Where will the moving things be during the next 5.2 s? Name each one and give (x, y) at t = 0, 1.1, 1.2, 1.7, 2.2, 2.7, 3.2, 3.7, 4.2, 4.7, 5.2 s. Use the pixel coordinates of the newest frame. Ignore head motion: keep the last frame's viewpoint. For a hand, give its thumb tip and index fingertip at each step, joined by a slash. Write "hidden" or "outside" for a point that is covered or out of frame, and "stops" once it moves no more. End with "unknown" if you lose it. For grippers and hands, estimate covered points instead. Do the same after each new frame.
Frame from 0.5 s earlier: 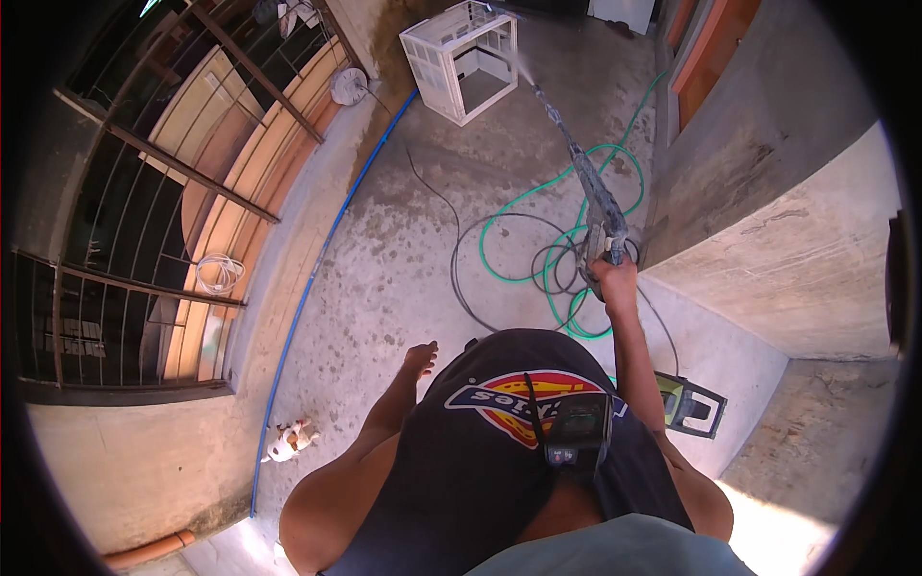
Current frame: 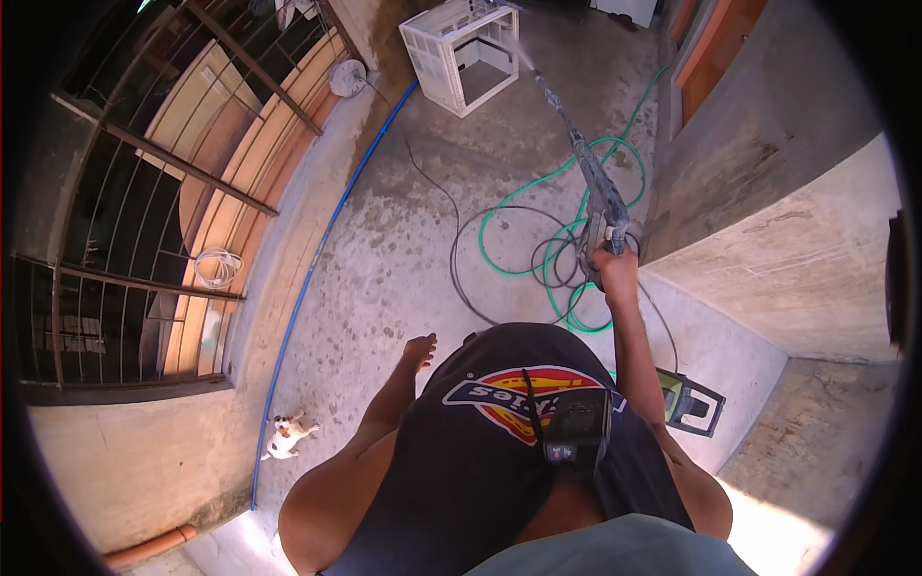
gray pressure washer spray gun: (594, 176) (594, 172) (593, 172) (593, 172) (592, 172) (591, 172) (591, 172) (592, 168) (586, 172) (579, 185) (558, 192)
right hand: (597, 250)/(601, 254) (594, 246)/(599, 247) (594, 246)/(598, 246) (596, 244)/(599, 249) (595, 244)/(598, 249) (595, 246)/(599, 251) (595, 248)/(599, 254) (599, 244)/(602, 250) (596, 248)/(600, 253) (592, 258)/(594, 261) (579, 265)/(582, 269)

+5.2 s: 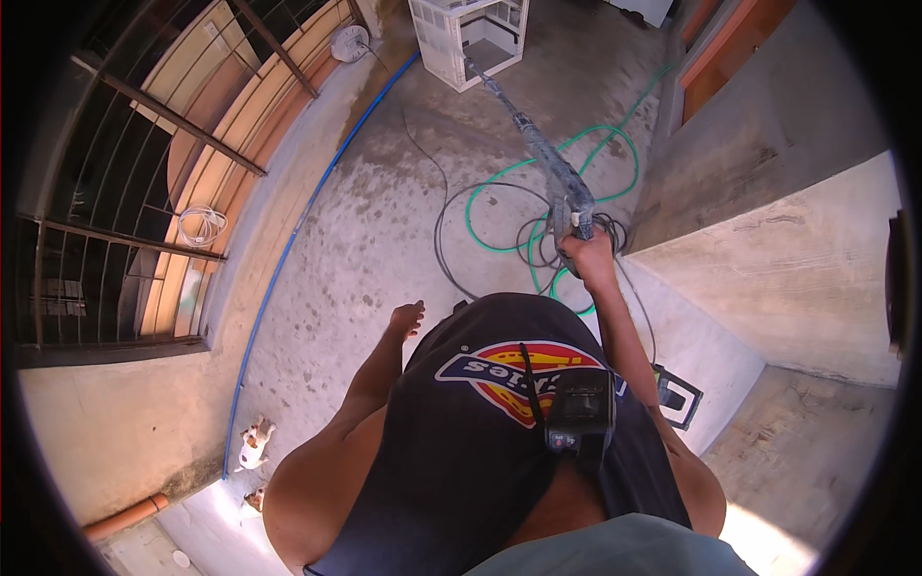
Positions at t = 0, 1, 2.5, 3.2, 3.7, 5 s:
gray pressure washer spray gun: (552, 164) (437, 172) (298, 192) (295, 184) (293, 193) (292, 201)
left hand: (422, 304)/(424, 311) (389, 238)/(398, 250) (303, 215)/(315, 218) (297, 207)/(309, 210) (298, 216)/(310, 218) (299, 218)/(312, 221)
right hand: (567, 238)/(569, 243) (450, 255)/(460, 257) (282, 280)/(292, 282) (278, 273)/(288, 272) (278, 282)/(288, 282) (275, 286)/(287, 287)

